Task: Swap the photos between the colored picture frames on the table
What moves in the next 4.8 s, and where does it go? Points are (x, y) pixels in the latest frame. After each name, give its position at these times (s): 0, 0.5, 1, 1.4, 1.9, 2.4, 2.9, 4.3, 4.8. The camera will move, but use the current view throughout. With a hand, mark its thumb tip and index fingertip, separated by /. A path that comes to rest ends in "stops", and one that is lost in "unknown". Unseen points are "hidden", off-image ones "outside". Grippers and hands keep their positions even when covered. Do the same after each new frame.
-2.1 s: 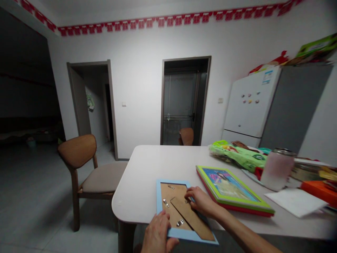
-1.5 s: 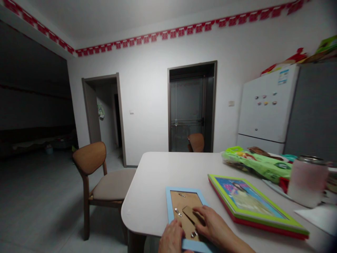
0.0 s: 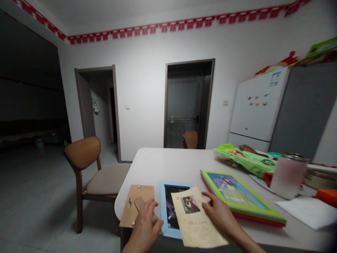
light blue picture frame: (180, 208) (183, 210) (190, 206) (188, 206) (187, 210) (185, 208) stops
cream printed paper insert: (196, 216) (183, 210) (185, 200) hidden hidden hidden (159, 183) (183, 209) (183, 209)
pink portrait photo: hidden hidden hidden (164, 198) (162, 209) (163, 208) (158, 183) hidden hidden
left hand: (157, 222)/(158, 205) outside/(185, 224) (198, 232)/(187, 202) (160, 204)/(158, 186) (149, 220)/(148, 207) (156, 239)/(161, 212) (155, 200)/(159, 194) (173, 232)/(177, 230) (174, 235)/(176, 232)
right hand: (205, 202)/(201, 194) (195, 203)/(195, 194) (199, 193)/(193, 195) (198, 196)/(193, 190) (204, 206)/(201, 200) (196, 204)/(193, 196) (176, 203)/(172, 200) (192, 199)/(192, 199) (189, 203)/(191, 199)

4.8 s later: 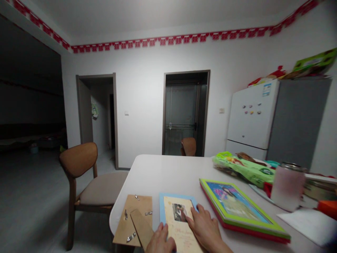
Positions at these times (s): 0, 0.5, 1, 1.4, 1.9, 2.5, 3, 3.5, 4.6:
light blue picture frame: (183, 221) (183, 221) (183, 221) (183, 221) (183, 230) (180, 226) (180, 225) (181, 227) (177, 226)
brown backing board with stand: (135, 219) (137, 216) (140, 213) (175, 219) (184, 229) (181, 226) (180, 225) (182, 226) (177, 225)
left hand: (173, 252)/(175, 249) outside/(143, 228) (133, 239)/(136, 219) (177, 247)/(177, 225) outside/(183, 243) outside/(180, 252) outside/(181, 250) outside/(182, 251) outside/(181, 243)
right hand: (189, 215)/(190, 211) (170, 221)/(170, 211) (146, 232)/(142, 213) (192, 233)/(183, 221) (200, 246)/(191, 239) (194, 218)/(190, 218) (191, 216)/(184, 211) (192, 219)/(190, 223) (191, 236)/(181, 230)

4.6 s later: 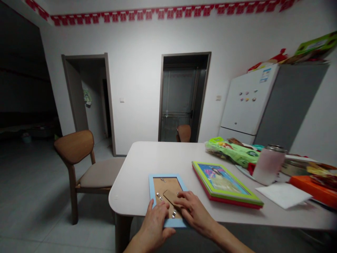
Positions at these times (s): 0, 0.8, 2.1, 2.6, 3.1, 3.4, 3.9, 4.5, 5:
light blue picture frame: (170, 199) (170, 200) (176, 200) (214, 172) (234, 170) (229, 171) (178, 157) (164, 155) (164, 155)
brown backing board with stand: (170, 197) (168, 196) (178, 199) hidden hidden hidden hidden hidden hidden
pink portrait photo: hidden hidden hidden (207, 170) (228, 170) (225, 172) (177, 158) (166, 156) (166, 156)
green picture frame with photo: (222, 180) (222, 180) (222, 180) (222, 180) (222, 180) (228, 192) (178, 175) (167, 161) (167, 161)
red picture frame: (225, 201) (225, 201) (225, 201) (225, 201) (225, 201) (227, 202) (178, 180) (170, 174) (170, 174)
left hand: (174, 235)/(173, 212) (174, 237)/(169, 222) (170, 221)/(177, 208) (199, 178)/(185, 166) (218, 184)/(211, 174) (214, 191)/(210, 179) (164, 175)/(165, 167) (156, 155)/(148, 148) (179, 148)/(161, 128)
right hand: (181, 207)/(173, 203) (165, 198)/(160, 201) (184, 173)/(181, 175) (208, 180)/(203, 174) (244, 176)/(238, 170) (240, 178)/(235, 181) (189, 166)/(185, 166) (179, 153)/(184, 143) (178, 149)/(186, 127)

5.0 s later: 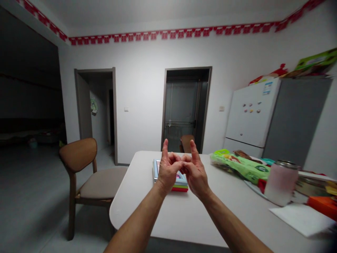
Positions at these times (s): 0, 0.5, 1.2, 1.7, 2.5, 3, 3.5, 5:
light blue picture frame: (166, 171) (166, 171) (179, 175) (221, 202) (194, 227) (197, 229) (197, 229) (186, 224)
brown backing board with stand: hidden hidden hidden hidden (198, 226) (201, 231) (201, 231) (187, 225)
left hand: (185, 163)/(166, 141) (155, 149)/(165, 165) (166, 183)/(170, 184) (197, 226)/(193, 206) outside unknown
right hand: (183, 163)/(191, 141) (183, 149)/(182, 165) (173, 191)/(172, 184) (208, 190)/(203, 178) (202, 220)/(196, 206) (140, 225)/(141, 217) (180, 218)/(175, 209) (194, 239)/(185, 233)

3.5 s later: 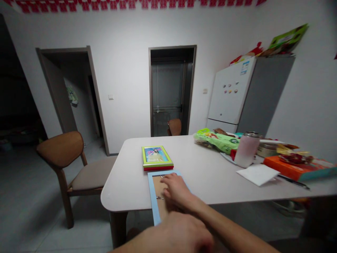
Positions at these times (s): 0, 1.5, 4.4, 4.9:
left hand: (203, 237)/(199, 236) (156, 202)/(151, 184) unknown
right hand: (164, 191)/(160, 185) (175, 204)/(168, 202) unknown

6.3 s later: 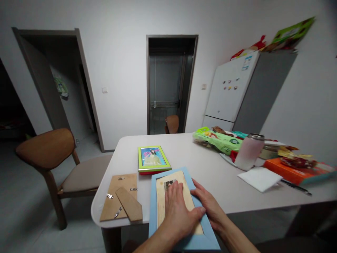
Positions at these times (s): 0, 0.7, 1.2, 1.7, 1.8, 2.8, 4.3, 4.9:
light blue picture frame: (178, 207) (191, 224) (186, 222) (185, 251) (185, 251) (185, 251) (171, 207) (169, 206)
cream printed paper insert: (176, 202) hidden hidden hidden hidden (176, 194) (169, 199) (169, 200)
left hand: (200, 210)/(180, 184) (144, 197)/(144, 183) (145, 203)/(142, 193) (149, 203)/(150, 195) (149, 205)/(151, 195) unknown
right hand: (190, 189)/(185, 175) (195, 192)/(195, 181) (191, 188)/(187, 182) (172, 196)/(167, 190) (171, 196)/(166, 190) (181, 185)/(176, 183) (181, 205)/(178, 188) (189, 217)/(179, 192)

